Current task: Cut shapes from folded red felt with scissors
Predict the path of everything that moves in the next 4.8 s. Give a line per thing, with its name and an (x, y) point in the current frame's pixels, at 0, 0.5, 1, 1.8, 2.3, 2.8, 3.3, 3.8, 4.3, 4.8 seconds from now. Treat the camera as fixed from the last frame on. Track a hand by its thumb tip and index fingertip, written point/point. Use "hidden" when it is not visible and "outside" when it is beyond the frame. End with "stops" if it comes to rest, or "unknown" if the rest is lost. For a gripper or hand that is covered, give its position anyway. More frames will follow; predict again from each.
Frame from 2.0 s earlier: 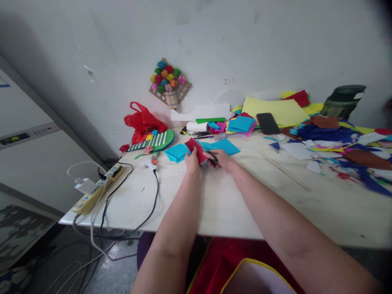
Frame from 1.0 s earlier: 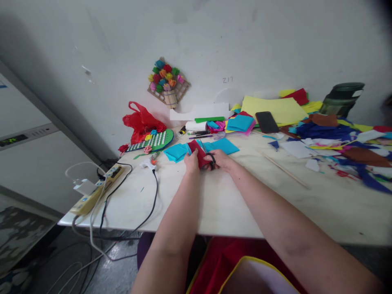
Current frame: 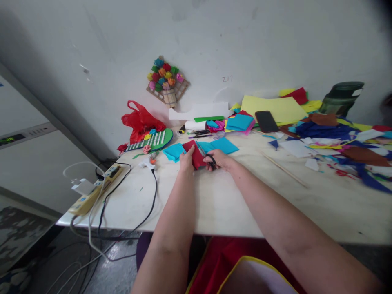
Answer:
black-handled scissors: (208, 158) (207, 157) (212, 155) (216, 152) (211, 155) (209, 157) stops
right hand: (202, 160)/(204, 160) (202, 157)/(204, 160) (210, 154)/(207, 161) (216, 149)/(212, 160) (207, 153)/(207, 160) (201, 153)/(207, 159) (199, 154)/(205, 160) stops

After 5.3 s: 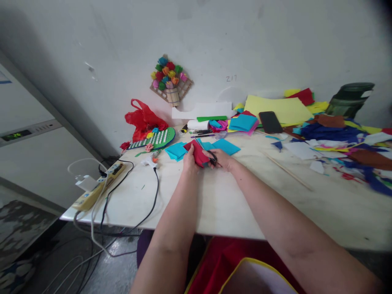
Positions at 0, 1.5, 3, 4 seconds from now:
black-handled scissors: (211, 157) (210, 155) (209, 154) (214, 141)
right hand: (201, 152)/(206, 158) (202, 152)/(208, 157) (200, 152)/(204, 156) (216, 139)/(211, 144)

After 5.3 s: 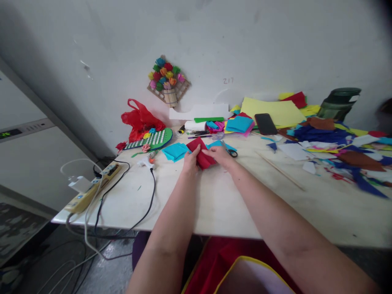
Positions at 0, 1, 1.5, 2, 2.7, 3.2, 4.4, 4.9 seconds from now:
red felt square: (202, 153) (204, 145) (204, 146) (204, 147) (209, 147) (209, 147) (215, 141) (216, 143)
small blue felt square: hidden hidden hidden hidden (198, 140) (198, 140) (169, 146) (169, 147)
left hand: (201, 145)/(197, 145) (196, 144)/(197, 150) (197, 145)/(187, 141) (196, 145)/(191, 145) (205, 149)/(203, 148) (201, 150)/(201, 148) (176, 155)/(173, 146) (174, 151)/(171, 144)
right hand: (203, 151)/(210, 156) (214, 142)/(215, 148) (214, 143)/(215, 148) (214, 143)/(215, 149) (215, 143)/(217, 139) (216, 141)/(216, 138) (215, 144)/(214, 144) (216, 145)/(214, 144)

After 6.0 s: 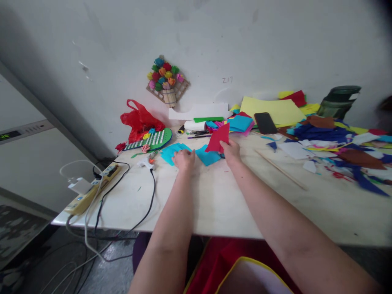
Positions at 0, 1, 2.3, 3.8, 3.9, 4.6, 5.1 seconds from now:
red felt square: (218, 139) (224, 141) (214, 146) (216, 144) (215, 144) (212, 146) (210, 145)
left hand: (194, 150)/(191, 155) (208, 160)/(207, 160) (200, 155)/(201, 152) (207, 161)/(207, 160) (207, 161)/(207, 159) (212, 159)/(206, 157) (208, 162)/(204, 154)
right hand: (220, 142)/(219, 141) (226, 141)/(225, 140) (219, 145)/(218, 142) (220, 143)/(219, 141) (218, 144)/(217, 141) (213, 146)/(212, 143) (213, 146)/(210, 142)

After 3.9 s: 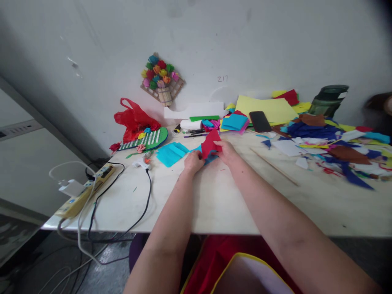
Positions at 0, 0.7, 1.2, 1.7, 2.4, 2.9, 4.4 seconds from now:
black-handled scissors: (223, 151) (223, 151) (223, 151) (223, 151) (223, 151) (217, 141) (236, 142)
red felt square: (211, 143) (208, 145) (206, 144) (207, 150) (201, 156) (207, 159) (207, 159)
long blue felt sheet: (202, 151) (206, 158) (208, 159) (194, 155) (211, 144) stops
left hand: (204, 160)/(203, 158) (208, 158)/(202, 155) (204, 160)/(200, 153) (191, 161)/(187, 154) (189, 157)/(189, 157) (195, 151)/(188, 159) (193, 156)/(190, 154)
right hand: (214, 142)/(213, 140) (209, 145)/(208, 142) (209, 145)/(206, 141) (211, 147)/(211, 145) (203, 150)/(208, 154) (221, 148)/(221, 145) (237, 146)/(240, 144)

